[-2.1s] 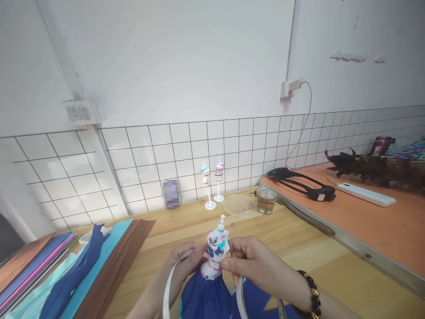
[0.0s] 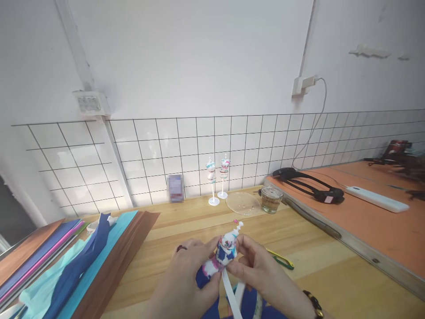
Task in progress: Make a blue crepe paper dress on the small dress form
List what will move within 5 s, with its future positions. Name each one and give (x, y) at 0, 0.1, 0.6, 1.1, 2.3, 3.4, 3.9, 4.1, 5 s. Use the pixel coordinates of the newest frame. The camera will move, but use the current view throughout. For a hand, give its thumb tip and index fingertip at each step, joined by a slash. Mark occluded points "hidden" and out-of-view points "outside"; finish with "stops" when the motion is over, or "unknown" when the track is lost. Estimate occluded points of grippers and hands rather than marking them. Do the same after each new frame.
small dress form with blue skirt: (211, 267) (209, 270) (196, 264) (196, 263) (184, 263) (185, 265) (183, 265) (181, 268) (183, 276)
thin white tape roll: (248, 301) (245, 300) (227, 279) (218, 298) (206, 289) (198, 304) (196, 301) (199, 295) (195, 298)
yellow and black thread snips: (276, 257) (276, 257) (276, 257) (276, 257) (265, 253) (223, 291) (211, 296) (216, 298) (218, 275)
left hand: (215, 271)/(226, 239) (214, 272)/(226, 241) (201, 263)/(213, 234) (198, 265)/(213, 239) (186, 264)/(202, 255) (191, 261)/(205, 245) (189, 260)/(202, 250) (187, 264)/(201, 253) (188, 275)/(204, 258)
right hand: (225, 263)/(227, 255) (227, 264)/(233, 263) (233, 270)/(224, 264) (223, 274)/(219, 290) (256, 253)/(250, 248) (201, 298)/(199, 301) (193, 299)/(208, 315) (200, 302)/(204, 308) (211, 272)/(225, 293)

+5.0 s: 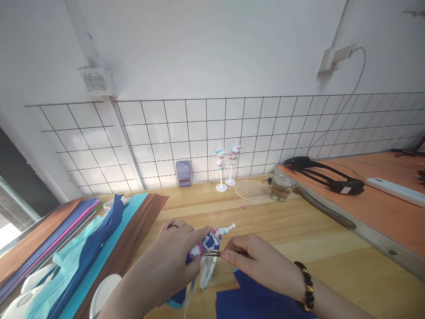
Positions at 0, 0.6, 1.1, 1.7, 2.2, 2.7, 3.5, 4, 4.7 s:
small dress form with blue skirt: (196, 252) (195, 254) (193, 254) (194, 248) (194, 249) (189, 233) (198, 222) (202, 220) (203, 222)
thin white tape roll: (208, 271) (207, 272) (209, 272) (208, 278) (210, 280) (221, 262) (285, 213) (281, 215) (281, 214)
yellow and black thread snips: (229, 253) (229, 255) (230, 255) (232, 254) (237, 254) (248, 239) (311, 222) (313, 232) (319, 236)
left hand: (201, 251)/(216, 237) (199, 251)/(211, 252) (200, 254)/(210, 252) (199, 247)/(205, 255) (200, 249)/(208, 254) (195, 233)/(208, 221) (203, 211)/(197, 191) (206, 209)/(199, 194) (209, 211)/(202, 196)
right hand: (222, 250)/(235, 269) (219, 252)/(233, 270) (218, 256)/(226, 272) (224, 256)/(229, 267) (228, 254)/(235, 269) (241, 236)/(250, 251) (303, 218)/(301, 225) (306, 233)/(305, 231) (279, 231)/(277, 241)

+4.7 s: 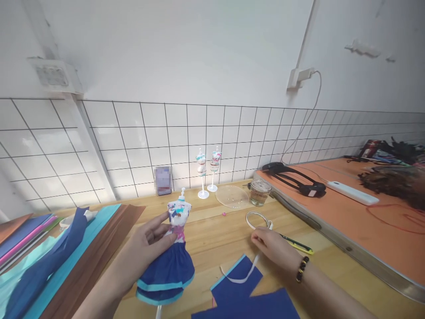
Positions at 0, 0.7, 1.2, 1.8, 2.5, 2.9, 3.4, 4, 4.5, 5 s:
small dress form with blue skirt: (175, 241) (182, 247) (192, 251) (173, 230) (171, 232) (181, 236) (190, 248) (192, 252) (192, 250) (190, 249)
blue crepe paper strip with turquoise trim: (240, 299) (240, 299) (240, 299) (240, 299) (214, 312) (217, 266) (224, 250) (217, 252) (217, 246) (235, 236)
left hand: (181, 228)/(176, 209) (185, 234)/(183, 213) (192, 239)/(190, 215) (174, 220)/(170, 201) (175, 223)/(174, 205) (185, 227)/(183, 212) (195, 238)/(193, 220) (200, 242)/(196, 222) (197, 242)/(193, 221) (191, 238)/(196, 218)
right hand: (256, 239)/(255, 249) (243, 226)/(244, 229) (194, 240)/(192, 247) (211, 297)/(204, 290) outside/(207, 317) (209, 275)/(205, 272) (203, 243)/(211, 256) (200, 246)/(206, 258) (200, 246)/(201, 259) (217, 232)/(220, 243)

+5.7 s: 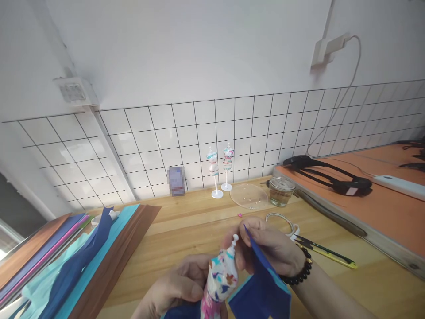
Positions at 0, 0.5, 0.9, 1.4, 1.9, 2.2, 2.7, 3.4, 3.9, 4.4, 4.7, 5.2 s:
small dress form with blue skirt: (212, 307) (206, 289) (205, 270) (201, 255) (204, 256) (205, 257) (205, 258) (207, 255) (208, 258) (204, 257) stops
blue crepe paper strip with turquoise trim: (265, 279) (255, 269) (249, 262) (236, 290) (227, 277) (227, 277) (228, 279) (226, 275) (224, 279) (222, 281) (220, 278) (219, 280)
left hand: (204, 299)/(233, 275) (199, 255)/(206, 222) (207, 271)/(201, 221) (200, 243)/(190, 216) (203, 244)/(196, 217) (205, 246)/(198, 218) (206, 249)/(198, 217) (205, 242)/(200, 218) (205, 248)/(199, 217) (201, 249)/(196, 217) (201, 249)/(196, 217) (204, 250)/(202, 219)
right hand: (248, 230)/(247, 249) (245, 217)/(240, 228) (242, 209)/(232, 215) (217, 267)/(222, 276) (210, 247)/(214, 265) (210, 250)/(218, 265) (211, 250)/(218, 264) (211, 249)/(217, 263) (211, 256)/(218, 270) (210, 254)/(213, 262) (213, 257)/(208, 260) (211, 254)/(208, 263)

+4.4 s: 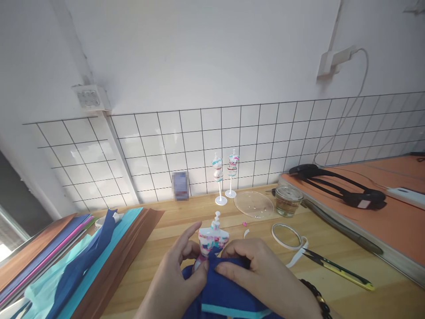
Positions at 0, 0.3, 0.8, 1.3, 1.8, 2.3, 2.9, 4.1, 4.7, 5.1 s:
small dress form with blue skirt: (209, 267) (207, 267) (208, 268) (207, 268) (209, 271) (210, 270) (193, 263) (193, 260) (204, 273) (207, 273)
blue crepe paper strip with turquoise trim: (229, 293) (226, 290) (226, 292) (226, 297) (228, 298) (229, 294) (214, 270) (203, 278) (216, 296) (219, 300)
left hand: (207, 258)/(202, 223) (207, 257)/(202, 224) (210, 259)/(208, 227) (206, 262)/(214, 238) (208, 272)/(213, 239) (211, 265)/(215, 241) (201, 247)/(199, 237) (198, 247)/(200, 232) (207, 261)/(213, 251) (211, 265)/(217, 254)
right hand: (216, 264)/(219, 273) (220, 267)/(214, 270) (217, 264)/(214, 274) (218, 269)/(218, 278) (216, 270)/(217, 274) (217, 263)/(219, 272) (215, 281)/(215, 265) (221, 277)/(212, 274) (210, 270)/(216, 270) (213, 272)/(213, 273)

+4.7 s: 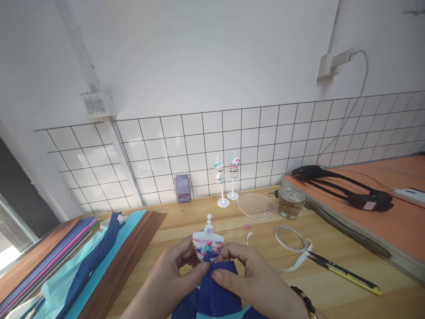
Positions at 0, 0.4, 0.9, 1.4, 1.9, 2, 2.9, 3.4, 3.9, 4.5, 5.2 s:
small dress form with blue skirt: (207, 273) (210, 274) (207, 274) (204, 274) (206, 277) (206, 277) (204, 275) (198, 271) (196, 267) (202, 274) (209, 280)
blue crepe paper strip with turquoise trim: (219, 296) (222, 300) (220, 298) (217, 299) (219, 301) (219, 301) (217, 298) (206, 287) (202, 284) (208, 296) (216, 306)
left hand: (210, 262)/(216, 252) (214, 265)/(220, 255) (215, 269)/(218, 250) (208, 273)/(215, 254) (212, 273)/(216, 260) (213, 273)/(216, 260) (213, 267)/(213, 256) (208, 259)/(206, 248) (206, 257)/(205, 244) (208, 263)/(209, 257) (213, 272)/(213, 264)
right hand: (213, 270)/(218, 271) (216, 273)/(216, 273) (215, 273)/(214, 273) (215, 275)/(211, 284) (213, 274)/(213, 281) (212, 273)/(213, 281) (212, 289)/(218, 275) (212, 285)/(210, 306) (212, 292)/(205, 308) (214, 288)/(215, 287) (215, 283)/(221, 282)

